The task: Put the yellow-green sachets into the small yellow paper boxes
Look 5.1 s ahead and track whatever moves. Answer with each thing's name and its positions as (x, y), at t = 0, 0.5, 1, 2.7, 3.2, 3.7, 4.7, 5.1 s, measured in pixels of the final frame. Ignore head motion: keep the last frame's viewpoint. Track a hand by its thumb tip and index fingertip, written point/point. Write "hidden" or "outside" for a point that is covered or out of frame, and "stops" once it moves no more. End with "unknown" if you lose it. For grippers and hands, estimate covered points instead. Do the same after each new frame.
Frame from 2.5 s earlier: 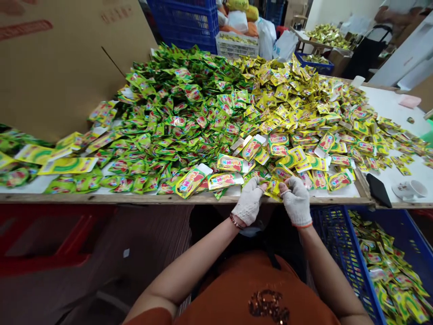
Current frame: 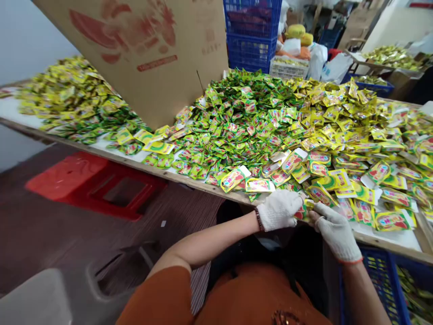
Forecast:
small yellow paper box: (313, 209) (308, 213) (344, 196) hidden hidden hidden hidden hidden
small yellow paper box: hidden hidden hidden hidden hidden hidden (350, 197) (344, 204)
green sachet: hidden hidden hidden hidden (274, 154) (307, 189) (323, 203) (313, 202)
left hand: (297, 217)/(303, 198) (295, 220)/(304, 201) (269, 196)/(275, 185) (266, 155)/(262, 155) (277, 153)/(274, 149) (316, 194)/(305, 185) (334, 203)/(324, 196) (320, 199)/(317, 197)
right hand: (309, 212)/(306, 207) (304, 220)/(294, 217) (328, 205)/(328, 198) unknown

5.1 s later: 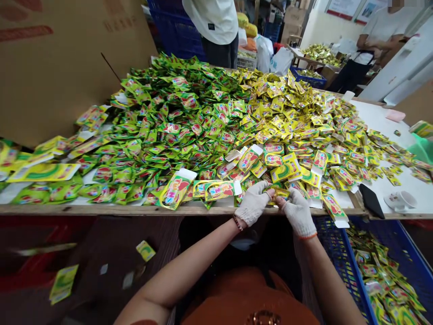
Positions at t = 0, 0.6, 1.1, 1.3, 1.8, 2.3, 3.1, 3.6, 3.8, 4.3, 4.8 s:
small yellow paper box: (296, 190) (295, 192) (298, 191) (294, 190) (286, 198) (279, 198) (277, 202) (267, 203) (264, 216) (257, 265) (257, 268)
green sachet: (271, 194) (272, 199) (273, 195) (270, 194) (269, 200) (268, 199) (271, 206) hidden hidden hidden hidden
left hand: (276, 190)/(274, 188) (275, 194)/(275, 183) (267, 202)/(271, 183) (263, 203)/(267, 185) (261, 209)/(266, 192) (256, 207)/(265, 192) (274, 212)/(271, 195) (268, 199)/(262, 187) (267, 208)/(262, 201) (258, 254)/(252, 250) (258, 262)/(253, 248)
right hand: (277, 196)/(282, 196) (285, 191)/(285, 185) (293, 189)/(294, 186) (290, 189)/(290, 185) (281, 199)/(279, 198) (280, 200)/(275, 190) (273, 209)/(275, 217) (275, 196)/(279, 191) (271, 208)/(272, 203) (263, 252)/(260, 243) (260, 252)/(259, 256)

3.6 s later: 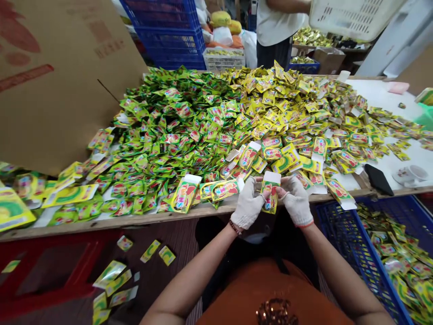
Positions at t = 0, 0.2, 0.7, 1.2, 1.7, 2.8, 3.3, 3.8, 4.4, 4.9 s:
small yellow paper box: (270, 194) (268, 207) (269, 253) (269, 255) (265, 263) hidden hidden hidden hidden hidden
small yellow paper box: (227, 189) (227, 189) (227, 189) (227, 189) (227, 189) (232, 184) (264, 224) (266, 256) (267, 256) (265, 264)
left hand: (270, 190)/(263, 180) (270, 199)/(265, 193) (269, 243)/(263, 240) (269, 250)/(263, 238) (264, 250)/(262, 252) (230, 191)/(230, 180) (263, 222)/(257, 210) (265, 250)/(264, 248) (267, 253)/(265, 238) (264, 251)/(264, 251)
right hand: (276, 187)/(280, 181) (274, 199)/(275, 194) (272, 240)/(270, 232) (270, 241)/(270, 244) (270, 257)/(269, 261) (382, 228)/(347, 226) (270, 215)/(278, 210) (271, 244)/(272, 246) (267, 242)/(268, 244) (268, 255)/(264, 250)

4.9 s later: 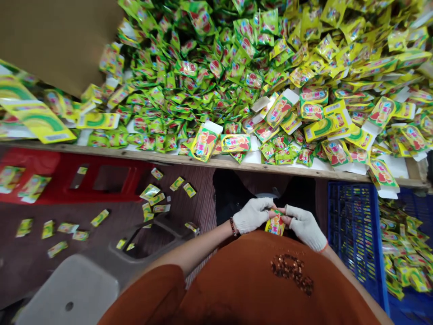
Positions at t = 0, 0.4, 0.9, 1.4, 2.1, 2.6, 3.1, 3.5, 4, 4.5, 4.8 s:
small yellow paper box: (235, 143) (236, 141) (272, 180) (276, 215) (276, 216) (271, 223) hidden hidden hidden hidden hidden
small yellow paper box: (205, 142) (205, 142) (205, 142) (205, 142) (205, 142) (205, 142) (211, 141) (249, 167) (273, 215) (274, 217) (273, 219)
left hand: (276, 212)/(275, 212) (247, 145)/(248, 135) (270, 168)/(260, 157) (272, 206)/(273, 207) (274, 201)/(271, 207) (270, 216)/(271, 218) (213, 148)/(202, 135) (245, 167)/(236, 152) (273, 213)/(272, 212) (274, 207)/(272, 207) (273, 206)/(271, 209)

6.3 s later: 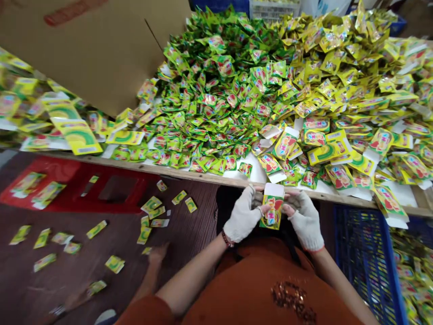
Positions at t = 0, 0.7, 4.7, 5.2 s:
small yellow paper box: (272, 207) (278, 237) hidden hidden
small yellow paper box: (271, 166) (271, 166) (243, 248) (244, 245)
left hand: (272, 206)/(264, 191) (278, 232)/(275, 214) (247, 248)/(240, 244) (244, 244)/(238, 228)
right hand: (284, 206)/(286, 198) (287, 226)/(282, 221) unknown

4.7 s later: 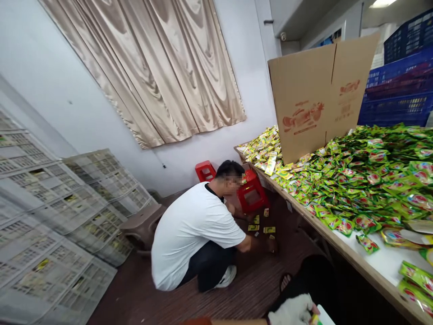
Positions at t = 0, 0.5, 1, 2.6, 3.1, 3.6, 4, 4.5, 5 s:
small yellow paper box: (319, 318) outside outside hidden hidden hidden hidden hidden hidden
left hand: outside/(314, 314) outside/(316, 302) (317, 311)/(313, 314) unknown

